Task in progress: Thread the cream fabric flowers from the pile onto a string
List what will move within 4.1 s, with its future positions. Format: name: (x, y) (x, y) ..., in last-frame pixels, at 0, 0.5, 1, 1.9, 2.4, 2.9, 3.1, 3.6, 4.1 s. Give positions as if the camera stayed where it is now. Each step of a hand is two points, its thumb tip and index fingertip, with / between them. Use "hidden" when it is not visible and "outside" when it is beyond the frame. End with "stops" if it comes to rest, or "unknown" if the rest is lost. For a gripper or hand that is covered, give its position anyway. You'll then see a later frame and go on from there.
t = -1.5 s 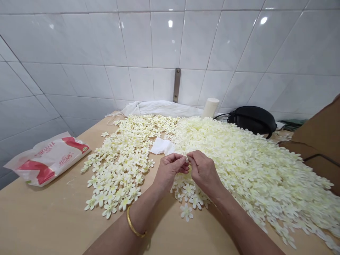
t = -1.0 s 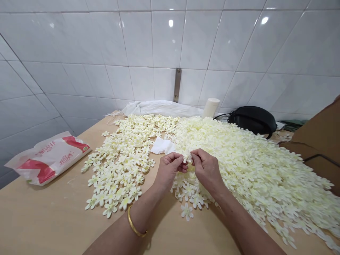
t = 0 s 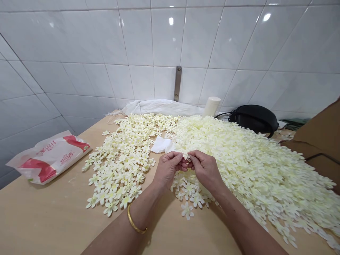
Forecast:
right hand: (191, 156)/(186, 160) (195, 154)/(191, 158) (189, 158)/(183, 156) (191, 158)/(184, 159) (192, 156)/(186, 159) (187, 159)/(181, 161) (189, 159)/(181, 160) (203, 157)/(195, 150) (191, 156)/(186, 159)

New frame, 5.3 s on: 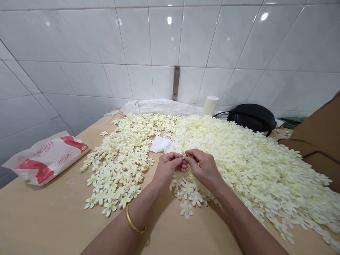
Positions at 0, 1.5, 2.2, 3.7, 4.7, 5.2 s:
left hand: (187, 158)/(185, 160) (186, 155)/(184, 160) (189, 160)/(188, 163) (184, 159)/(183, 163) (185, 158)/(184, 164) (178, 154)/(177, 158)
right hand: (189, 157)/(183, 157) (189, 155)/(185, 158) (189, 158)/(188, 167) (197, 150)/(197, 159) (191, 155)/(185, 150) (191, 155)/(186, 159)

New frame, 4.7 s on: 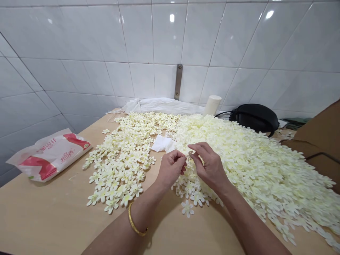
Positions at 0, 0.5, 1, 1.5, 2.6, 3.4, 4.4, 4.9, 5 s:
cream fabric flower: (188, 159) (187, 158) (186, 156) (186, 155) (182, 153) (190, 153) (186, 157) stops
left hand: (187, 158)/(186, 163) (180, 154)/(179, 157) (176, 150)/(175, 154) (189, 155)/(184, 157) (186, 155)/(181, 159) (189, 156)/(187, 157) (186, 153)/(181, 157) stops
right hand: (193, 154)/(187, 149) (192, 155)/(188, 158) (186, 160)/(184, 162) (189, 154)/(184, 154) (185, 154)/(182, 161) (189, 154)/(191, 162) (188, 155)/(194, 163) (188, 159)/(189, 167) (188, 159)/(188, 167)

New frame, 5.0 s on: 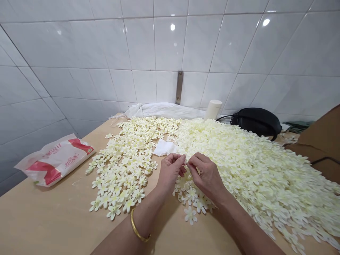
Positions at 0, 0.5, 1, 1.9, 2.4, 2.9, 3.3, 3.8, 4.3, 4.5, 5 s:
left hand: (187, 157)/(184, 163) (186, 157)/(182, 163) (185, 155)/(180, 162) (187, 158)/(182, 165) (190, 160)/(189, 165) (190, 161)/(188, 164) (190, 163)/(189, 165) (190, 164)/(190, 166) (191, 163)/(191, 166) (189, 161)/(188, 164) (188, 160)/(186, 164)
right hand: (191, 164)/(190, 172) (191, 160)/(186, 160) (190, 162)/(183, 157) (192, 161)/(186, 162) (192, 162)/(186, 169) (191, 163)/(185, 170) (191, 163)/(185, 168) (191, 162)/(187, 167) (192, 161)/(187, 167) (192, 159)/(188, 161) (193, 156)/(192, 161)

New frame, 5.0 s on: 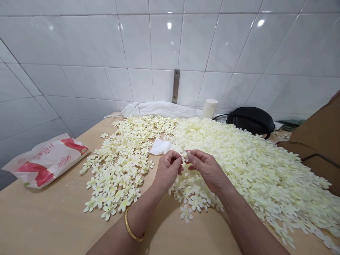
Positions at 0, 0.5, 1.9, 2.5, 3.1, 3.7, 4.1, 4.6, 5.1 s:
cream fabric flower: (185, 157) (188, 159) (182, 163) (182, 163) hidden hidden (187, 168) (180, 166) (183, 172)
left hand: (183, 159)/(182, 162) (190, 159)/(189, 163) (180, 153)/(176, 158) (181, 164)/(180, 161) (183, 155)/(182, 161) (174, 156)/(174, 161) (185, 161)/(188, 168) (186, 162)/(182, 171) (186, 166)/(184, 165)
right hand: (189, 155)/(187, 160) (189, 154)/(195, 168) (184, 159)/(186, 166) (189, 152)/(199, 166) (198, 153)/(192, 159) (182, 191)/(186, 193) (191, 167)/(191, 171) (201, 159)/(200, 162) (197, 158)/(192, 165)

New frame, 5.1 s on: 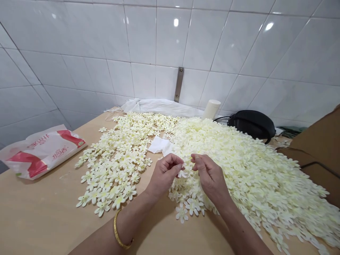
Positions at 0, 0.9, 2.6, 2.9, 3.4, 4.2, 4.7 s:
cream fabric flower: (182, 172) (188, 174) hidden hidden hidden hidden hidden
left hand: (185, 165)/(183, 165) (192, 170)/(188, 171) (164, 166)/(167, 174) (101, 180)/(105, 180) (98, 198)/(103, 191) (107, 181)/(112, 185) (113, 179)/(117, 185)
right hand: (197, 158)/(191, 165) (189, 161)/(197, 175) (221, 148)/(218, 149) (186, 163)/(184, 166) (148, 165)/(147, 165) (144, 175)/(144, 179) (147, 165)/(144, 171)

